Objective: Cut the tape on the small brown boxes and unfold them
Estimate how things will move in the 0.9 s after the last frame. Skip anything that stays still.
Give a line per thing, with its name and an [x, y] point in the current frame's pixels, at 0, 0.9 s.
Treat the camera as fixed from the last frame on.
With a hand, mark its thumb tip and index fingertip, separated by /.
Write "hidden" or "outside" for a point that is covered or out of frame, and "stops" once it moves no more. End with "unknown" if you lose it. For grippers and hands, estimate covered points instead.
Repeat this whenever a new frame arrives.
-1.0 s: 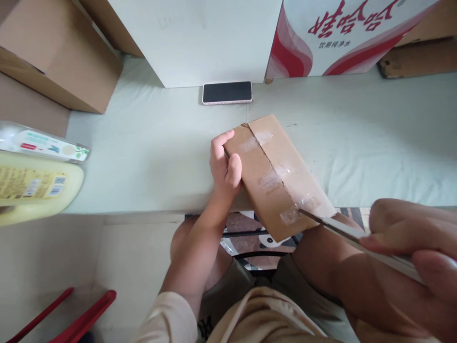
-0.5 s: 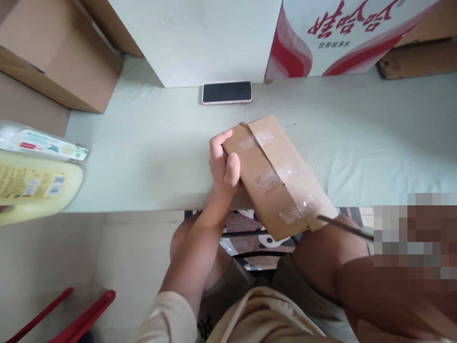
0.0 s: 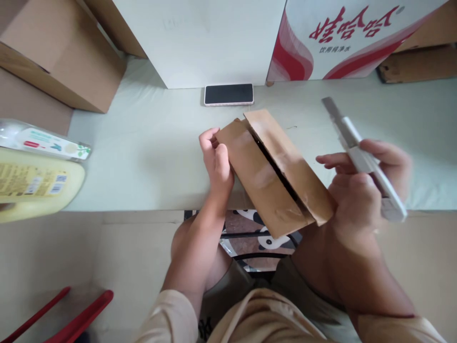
small brown cardboard box: [275, 173] [258, 148]
left hand: [223, 143]/[220, 135] [242, 191]/[231, 156]

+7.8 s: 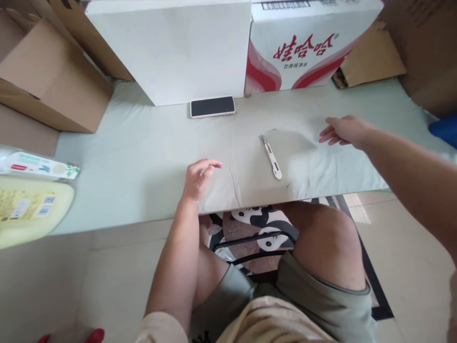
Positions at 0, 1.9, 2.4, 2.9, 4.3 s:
small brown cardboard box: [61, 78] [99, 189] [216, 186] [232, 167] [241, 172]
left hand: [215, 166]/[222, 169] [62, 192]/[89, 173] [160, 169]/[191, 143] [166, 166]/[186, 142] [198, 173]/[187, 144]

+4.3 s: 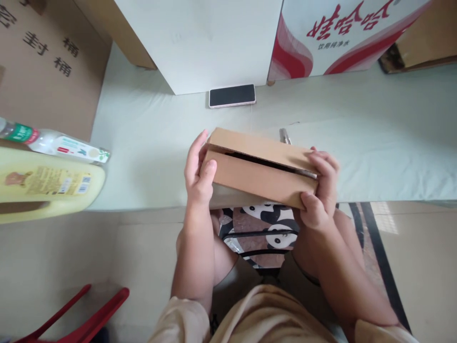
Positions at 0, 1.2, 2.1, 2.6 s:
small brown cardboard box: [261, 168] [246, 163] [252, 135] [267, 140]
left hand: [214, 165]/[204, 135] [190, 153]/[198, 147] [210, 148]/[223, 154] [232, 154]/[240, 165]
right hand: [302, 195]/[307, 157] [310, 179]/[304, 153] [282, 200]/[286, 157] [288, 207]/[285, 173]

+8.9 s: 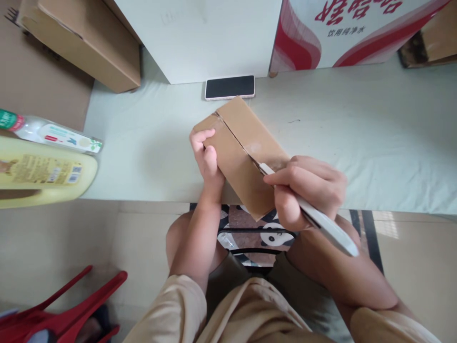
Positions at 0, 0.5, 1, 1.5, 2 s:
white utility knife: [308, 210] [343, 215] [366, 129] [290, 158] [250, 159]
small brown cardboard box: hidden [245, 155] [249, 155] [233, 163] [257, 140]
right hand: [279, 183]/[271, 195] [296, 186]/[289, 200] [360, 152]/[339, 113] [268, 174]/[264, 151] [238, 186]/[233, 159]

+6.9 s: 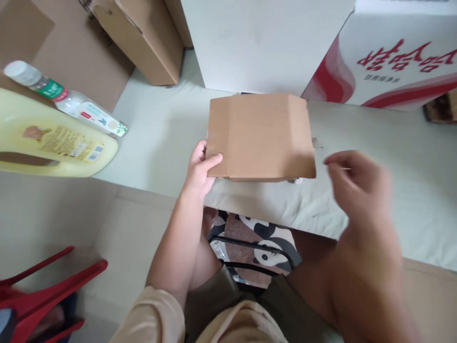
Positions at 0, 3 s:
left hand: [223, 154]/[212, 149] [205, 138]/[220, 145]
right hand: [320, 170]/[315, 167] [371, 150]/[327, 150]

